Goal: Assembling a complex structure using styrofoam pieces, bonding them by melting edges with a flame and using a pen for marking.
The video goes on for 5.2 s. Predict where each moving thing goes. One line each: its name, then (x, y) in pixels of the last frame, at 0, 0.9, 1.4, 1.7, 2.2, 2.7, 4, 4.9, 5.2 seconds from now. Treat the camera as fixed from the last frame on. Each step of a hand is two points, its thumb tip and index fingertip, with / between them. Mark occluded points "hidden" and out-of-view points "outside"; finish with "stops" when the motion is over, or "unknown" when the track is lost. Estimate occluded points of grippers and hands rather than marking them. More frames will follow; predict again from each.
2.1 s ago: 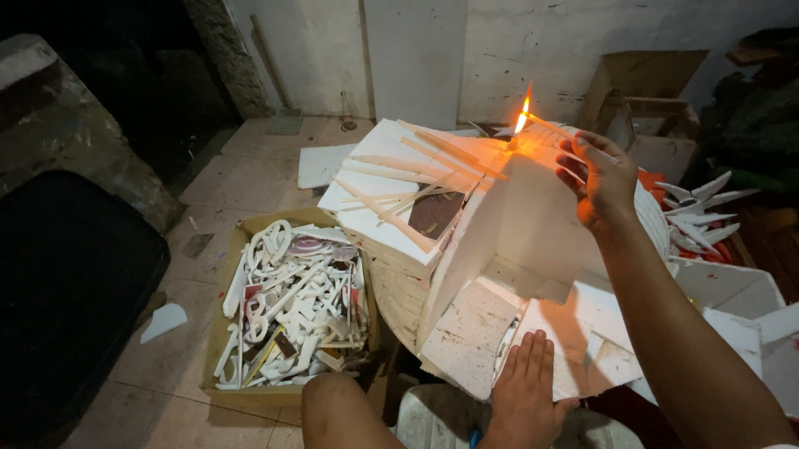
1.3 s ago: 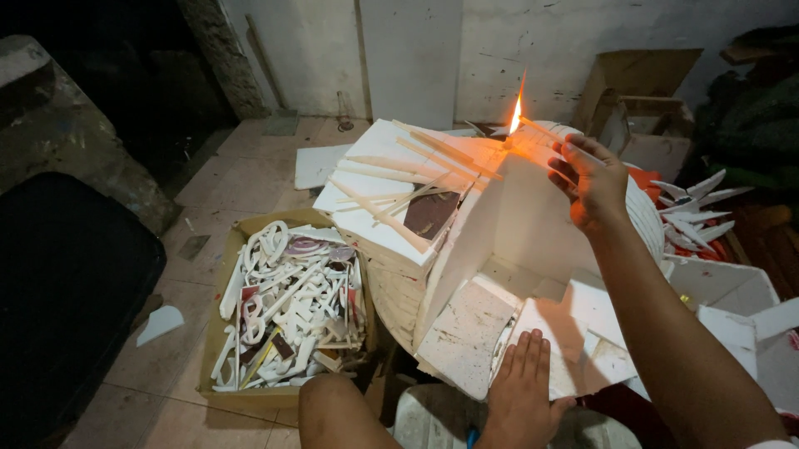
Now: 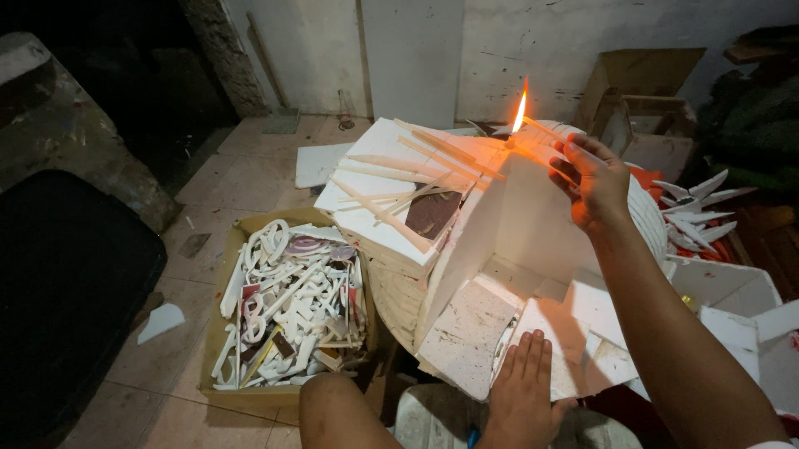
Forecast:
translucent glue stick with burnt tip: (561, 138) (560, 136) (557, 136) (563, 138) (554, 134) (558, 134) (733, 317) (675, 403) (685, 397)
left hand: (575, 399)/(546, 343) (573, 399)/(544, 343) (570, 396)/(542, 340) (566, 395)/(540, 338) (566, 395)/(539, 338) (564, 394)/(538, 340) (573, 394)/(538, 331) (600, 387)/(572, 329) (603, 383)/(577, 327)
right hand: (572, 148)/(574, 138) (578, 143)/(577, 137) (578, 145)/(576, 139) (584, 143)/(578, 143) (567, 136)/(561, 132) (572, 137)/(567, 133) outside/(772, 318) (696, 413)/(691, 409) (705, 404)/(701, 404)

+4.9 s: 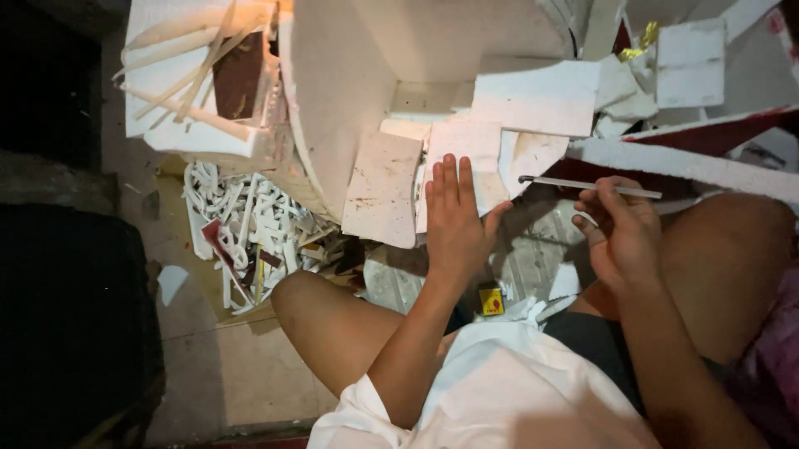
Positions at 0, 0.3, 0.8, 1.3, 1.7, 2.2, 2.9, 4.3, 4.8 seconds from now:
translucent glue stick with burnt tip: (589, 186) (595, 177) (589, 122) (590, 127) (582, 128) (578, 130) (576, 137) (581, 167) (575, 148)
small white styrofoam slab: (467, 160) (467, 160) (458, 153) (461, 149) (457, 146) stops
left hand: (510, 206)/(464, 161) (509, 202)/(466, 157) (526, 154)/(475, 103) (520, 145)/(493, 100) (519, 143)/(493, 100) (524, 137)/(498, 96) stops
right hand: (610, 188)/(606, 185) (615, 176)/(612, 177) (613, 112)/(615, 127) (600, 116)/(599, 132) (590, 119)/(588, 133) (578, 123)/(578, 133) (575, 130)/(573, 141) (580, 161)/(582, 170) (573, 149)/(573, 148)

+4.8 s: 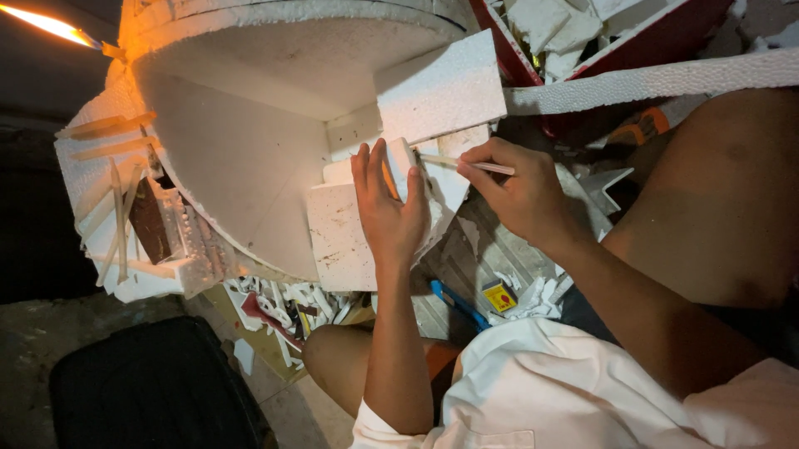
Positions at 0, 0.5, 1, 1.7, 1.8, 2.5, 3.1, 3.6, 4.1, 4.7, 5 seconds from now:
translucent glue stick with burnt tip: (464, 163) (472, 176) (478, 190) (479, 192) (476, 192) (485, 209) (477, 190) (555, 108) (571, 118) (546, 137) (533, 137)
small white styrofoam slab: (391, 176) (392, 176) (393, 177) (392, 175) (392, 175) (391, 177) (390, 181) (383, 193) (373, 208) (349, 228) (349, 228)
left hand: (416, 167)/(381, 140) (417, 167)/(382, 140) (417, 168)/(382, 141) (414, 167)/(382, 140) (415, 166)/(381, 140) (414, 168)/(381, 142) (414, 170)/(380, 143) (408, 184)/(384, 153) (413, 185)/(387, 154) (414, 192)/(394, 170) (411, 191)/(391, 169)
right hand: (462, 166)/(462, 164) (466, 176)/(471, 178) (470, 184)/(483, 197) (474, 192)/(481, 203) (469, 189)/(473, 197) (488, 215)/(486, 207) (469, 194)/(457, 184) (559, 113)/(570, 99) (583, 127)/(593, 114) (567, 139)/(565, 132) (555, 137)/(549, 135)

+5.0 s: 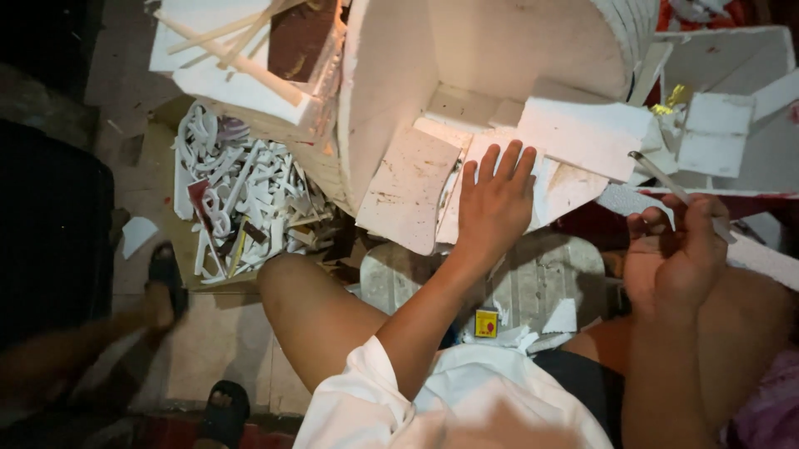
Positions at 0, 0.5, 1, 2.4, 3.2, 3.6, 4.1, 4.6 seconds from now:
translucent glue stick with burnt tip: (683, 196) (678, 190) (663, 184) (704, 200) (705, 200) (680, 197) (654, 169) outside
left hand: (531, 178)/(528, 148) (523, 188)/(523, 151) (538, 202)/(525, 154) (524, 239)/(563, 137) (462, 243)/(480, 192) (469, 253)/(482, 191) (500, 261)/(511, 212) (513, 229)/(511, 181)
right hand: (708, 207)/(699, 202) (702, 199)/(697, 196) (686, 191)/(680, 190) (728, 206)/(718, 203) (731, 211)/(723, 213) (708, 207)/(701, 208) (677, 178)/(674, 177) outside

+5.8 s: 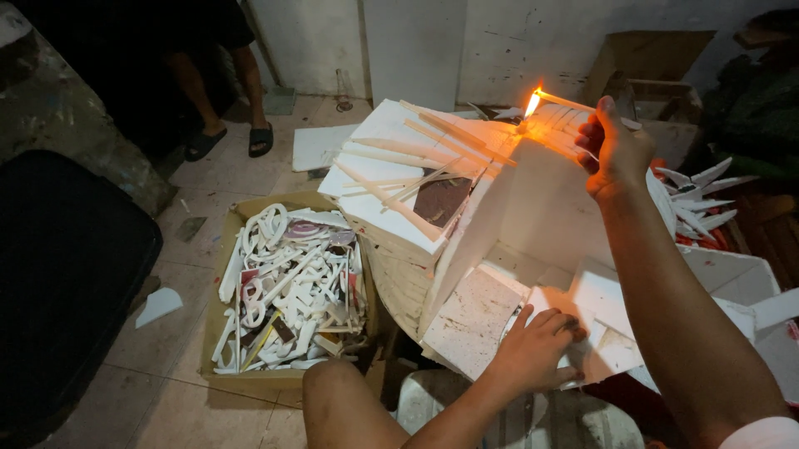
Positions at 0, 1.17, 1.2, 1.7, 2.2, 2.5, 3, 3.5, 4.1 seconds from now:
right hand: (609, 96)/(598, 120) (605, 101)/(598, 116) (605, 101)/(598, 116) (601, 103)/(593, 115) (600, 105)/(593, 116) (598, 106)/(591, 114) (601, 106)/(594, 115) (600, 109)/(595, 116) (599, 113)/(597, 110)

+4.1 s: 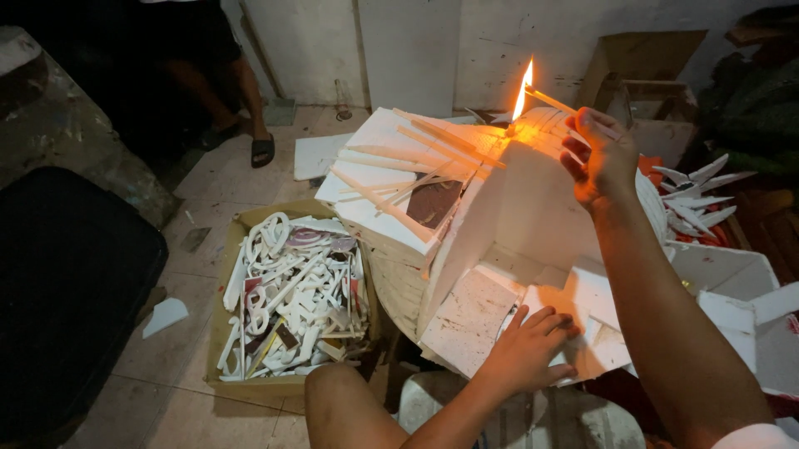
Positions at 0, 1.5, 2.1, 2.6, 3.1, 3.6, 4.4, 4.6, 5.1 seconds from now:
translucent glue stick with burnt tip: (572, 112) (652, 395) outside outside outside (572, 448) outside outside outside
left hand: (573, 370)/(572, 330) (510, 395)/(532, 327) (520, 392)/(550, 348) (526, 395)/(558, 354) (527, 398)/(559, 356) (529, 396)/(564, 358) (529, 396)/(568, 374) (529, 396)/(567, 376) (554, 385)/(560, 376)
right hand: (587, 114)/(585, 110) (685, 413)/(675, 409) outside outside outside/(560, 448) outside/(552, 442) outside/(574, 444) outside/(575, 445) outside

